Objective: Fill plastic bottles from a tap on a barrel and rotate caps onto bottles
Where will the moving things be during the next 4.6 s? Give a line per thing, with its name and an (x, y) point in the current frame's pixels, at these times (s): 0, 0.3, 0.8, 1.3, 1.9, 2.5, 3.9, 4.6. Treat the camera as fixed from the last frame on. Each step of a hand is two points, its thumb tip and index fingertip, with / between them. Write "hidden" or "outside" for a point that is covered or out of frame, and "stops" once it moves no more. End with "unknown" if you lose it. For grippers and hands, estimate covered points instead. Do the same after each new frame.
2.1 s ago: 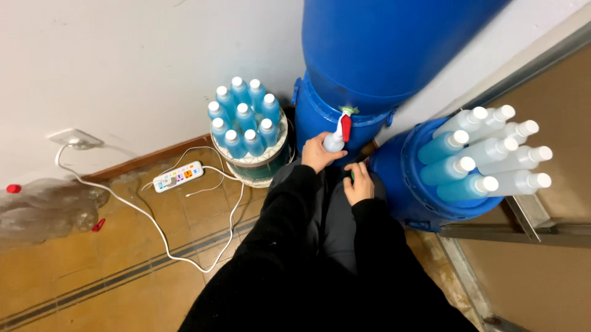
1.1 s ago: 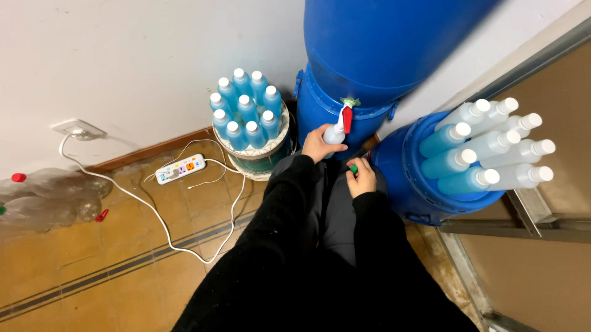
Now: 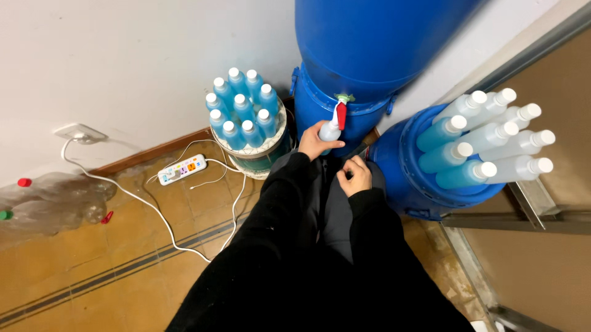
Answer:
right hand: (341, 170)/(347, 174) (339, 168)/(348, 177) (335, 169)/(345, 181) (337, 166)/(344, 183) (336, 166)/(341, 181) (333, 165)/(339, 179) (331, 133)/(343, 113) (335, 137)/(345, 114)

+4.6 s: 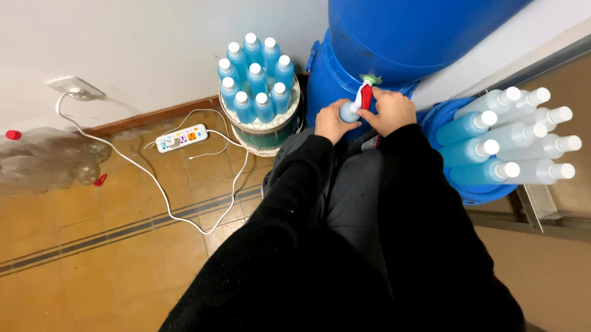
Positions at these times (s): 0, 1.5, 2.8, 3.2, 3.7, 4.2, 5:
translucent plastic bottle: (349, 112) (356, 162) (470, 233) (513, 200) (506, 183) stops
green bottle cap: hidden (373, 161) (498, 238) (543, 209) (531, 181) stops
translucent plastic bottle: (536, 172) (536, 172) (536, 172) (536, 172) (536, 172) (554, 206) (349, 203)
white bottle cap: (566, 171) (566, 171) (566, 171) (566, 171) (566, 171) outside hidden
left hand: (362, 125)/(352, 103) (374, 184)/(377, 157) (499, 264)/(511, 235) (441, 215)/(456, 196) (390, 204)/(396, 198) (400, 230)/(407, 225) (358, 229)/(367, 208)
right hand: (359, 114)/(372, 91) (375, 168)/(371, 155) (512, 250)/(522, 234) (559, 213)/(569, 204) (547, 185)/(561, 176) (589, 197)/outside (372, 216)/(369, 217)

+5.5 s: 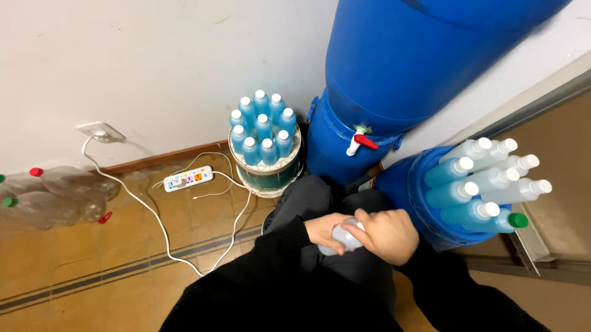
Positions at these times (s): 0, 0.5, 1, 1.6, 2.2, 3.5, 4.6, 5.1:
translucent plastic bottle: (341, 238) (333, 169) (340, 161) stops
left hand: (345, 258)/(360, 241) (350, 186)/(341, 158) (348, 172)/(338, 155) (350, 167)/(340, 152) stops
right hand: (348, 229)/(365, 223) (383, 169)/(370, 168) (356, 143)/(373, 143) (350, 146)/(368, 159) (349, 189)/(359, 195) (350, 191)/(356, 191) stops

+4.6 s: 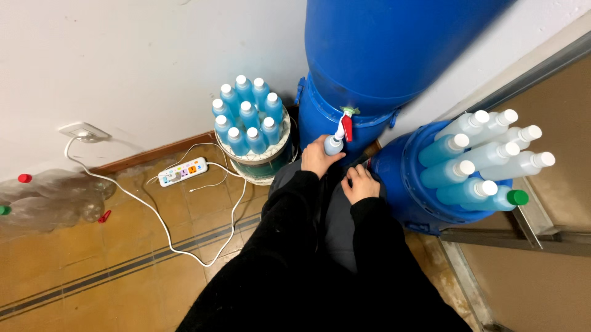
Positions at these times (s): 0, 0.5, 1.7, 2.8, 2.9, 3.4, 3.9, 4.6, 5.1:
right hand: (344, 179)/(350, 180) (345, 180)/(350, 181) (343, 181)/(348, 183) (343, 180)/(348, 182) (343, 180)/(348, 182) (343, 181)/(349, 183) (343, 180)/(347, 181) (343, 145)/(351, 119) (356, 144)/(353, 124)

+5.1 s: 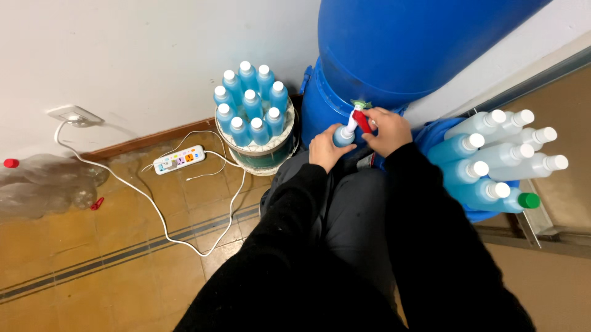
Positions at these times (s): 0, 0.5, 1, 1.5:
translucent plastic bottle: (344, 136) (340, 140) (349, 167) (386, 217)
white bottle cap: hidden hidden (371, 167) (406, 209)
left hand: (354, 148)/(342, 126) (349, 153)/(341, 131) (355, 182)/(357, 157) (393, 238)/(401, 212)
right hand: (363, 138)/(361, 116) (371, 130)/(370, 105) (364, 173)/(370, 156) (413, 216)/(403, 208)

